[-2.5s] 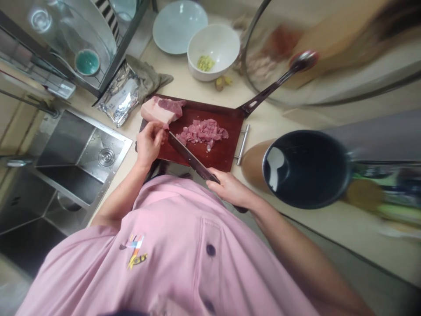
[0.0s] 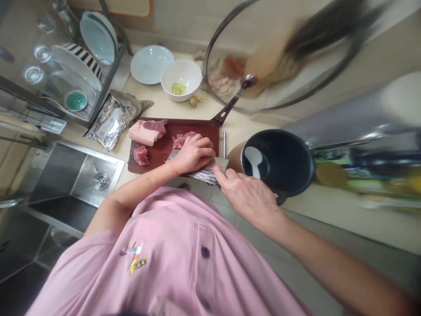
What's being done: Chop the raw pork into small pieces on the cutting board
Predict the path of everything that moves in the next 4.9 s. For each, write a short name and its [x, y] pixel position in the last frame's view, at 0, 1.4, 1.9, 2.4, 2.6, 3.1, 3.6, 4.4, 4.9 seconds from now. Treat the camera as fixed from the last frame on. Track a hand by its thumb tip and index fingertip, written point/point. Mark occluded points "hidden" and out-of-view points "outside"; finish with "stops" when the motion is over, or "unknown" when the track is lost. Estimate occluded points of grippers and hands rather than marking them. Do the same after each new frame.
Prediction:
steel cleaver with black handle: [209, 173] hidden [216, 172] [214, 173] [216, 171] [216, 164] [223, 154] [223, 162] [208, 165]
white bowl with chopped ginger: [181, 81] [181, 81] [181, 70] [182, 57] [184, 60] stops
pale blue shallow plate: [151, 65] [151, 65] [151, 65] [151, 65] [147, 62] [145, 72] [149, 85] [154, 93] [154, 93]
pile of chopped pork: [187, 141] [188, 140] [188, 140] [188, 140] [188, 140] [188, 140] [188, 140] [193, 143] [195, 144]
left hand: [214, 157]/[213, 157] [166, 83]/[166, 86] unknown

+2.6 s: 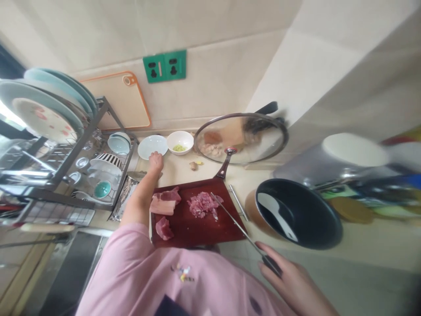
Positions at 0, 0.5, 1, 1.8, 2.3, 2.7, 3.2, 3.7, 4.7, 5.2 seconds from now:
steel cleaver with black handle: [246, 235] [242, 227] [243, 214] [247, 222] [234, 228] [226, 216] [180, 183] [182, 177] [215, 221] [223, 221]
pale blue shallow plate: [153, 147] [152, 153] [158, 162] [164, 169] stops
pile of chopped pork: [205, 205] [205, 205] [205, 205] [209, 205] [212, 206] [203, 187] [164, 172] stops
left hand: [159, 158]/[161, 158] [162, 164]/[163, 164] [169, 173]/[170, 174] [193, 212]/[201, 194] [206, 218]/[208, 196] [202, 200]/[196, 178] [164, 182]/[163, 166] [161, 177]/[164, 176] [160, 172]/[162, 169] [170, 172]/[171, 171]
right hand: [261, 259]/[251, 246] [260, 254]/[249, 242] [256, 243]/[250, 236] [254, 243]/[258, 245] [242, 245]/[248, 245] [232, 227]/[238, 227] [182, 190]/[186, 187] [184, 186]/[187, 182] [228, 241]/[228, 241] [238, 244]/[237, 243]

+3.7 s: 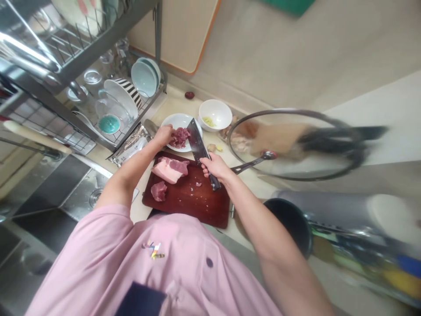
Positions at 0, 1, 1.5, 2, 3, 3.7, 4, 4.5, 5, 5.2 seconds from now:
steel cleaver with black handle: [200, 149] [210, 202] [216, 205] [216, 208] [221, 211] [224, 170] [205, 210] [221, 206] [217, 205] [216, 205]
small chunk of lean pork: [159, 190] [159, 190] [159, 190] [159, 190] [159, 190] [159, 190] [159, 190] [166, 197] [193, 194] [192, 191]
left hand: [173, 139]/[176, 138] [175, 133]/[178, 130] [185, 138]/[186, 137] [182, 130]/[184, 132] [201, 182]/[202, 182] [181, 130]/[183, 125] [161, 179]/[159, 172] [168, 200]/[170, 185] [199, 196]/[199, 192] [197, 193]/[194, 186]
right hand: [198, 160]/[203, 158] [215, 223]/[213, 221] [221, 227]/[218, 224] [221, 231]/[216, 226] [225, 227]/[228, 232] [224, 194]/[227, 194] [219, 231]/[213, 223] [226, 229]/[220, 220] stops

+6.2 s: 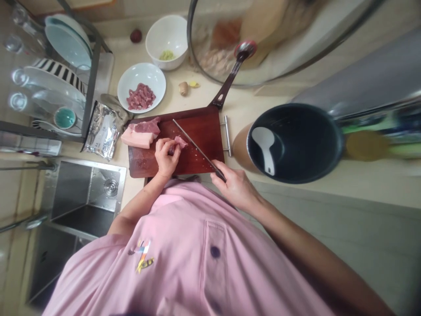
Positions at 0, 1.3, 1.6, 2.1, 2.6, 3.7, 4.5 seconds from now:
steel cleaver with black handle: [198, 150] [182, 148] [182, 147] [205, 139] [205, 149] [198, 157] [200, 159]
small chunk of lean pork: [178, 143] [176, 149] [176, 151] [158, 155] stops
slice of lean pork: hidden [181, 140] [181, 140] [181, 140] [189, 149] stops
left hand: [179, 145]/[177, 145] [180, 148]/[177, 148] [181, 151]/[178, 151] [178, 150]/[181, 146] [190, 154]/[190, 148] stops
right hand: [213, 174]/[209, 162] [202, 171]/[198, 166] [200, 170]/[197, 166] [218, 169]/[213, 160] [217, 172]/[213, 163] [214, 177]/[211, 170] [220, 181]/[216, 173]

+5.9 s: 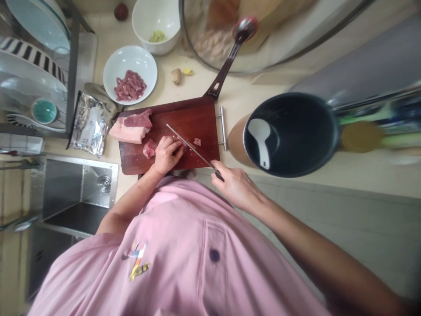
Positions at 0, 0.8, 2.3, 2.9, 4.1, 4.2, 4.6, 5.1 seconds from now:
steel cleaver with black handle: [193, 150] [183, 144] [180, 144] [193, 150] [189, 148] [193, 145] [193, 159] [192, 156]
right hand: [214, 175]/[209, 166] [204, 168]/[200, 163] [202, 168]/[199, 161] [211, 174]/[207, 166] [209, 172]/[204, 167] [209, 171]/[206, 165] [214, 182]/[209, 175] [206, 173]/[202, 167]

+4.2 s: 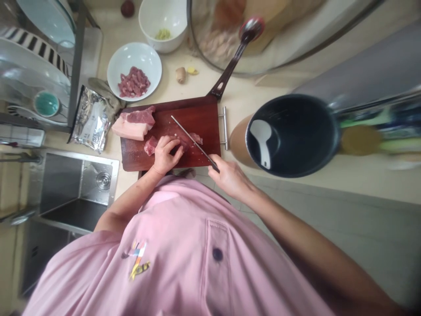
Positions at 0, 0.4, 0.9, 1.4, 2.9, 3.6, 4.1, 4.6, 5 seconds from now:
steel cleaver with black handle: [195, 143] [194, 157] [194, 153] [189, 143] [189, 145] [196, 158] [190, 152] [191, 149] [195, 152]
right hand: [211, 169]/[207, 163] [215, 179]/[210, 173] [207, 170]/[203, 165] [210, 169]/[205, 164] [209, 169]/[205, 165] [217, 181]/[211, 174] [209, 172]/[204, 167] [209, 170]/[206, 166] [214, 177]/[209, 171]

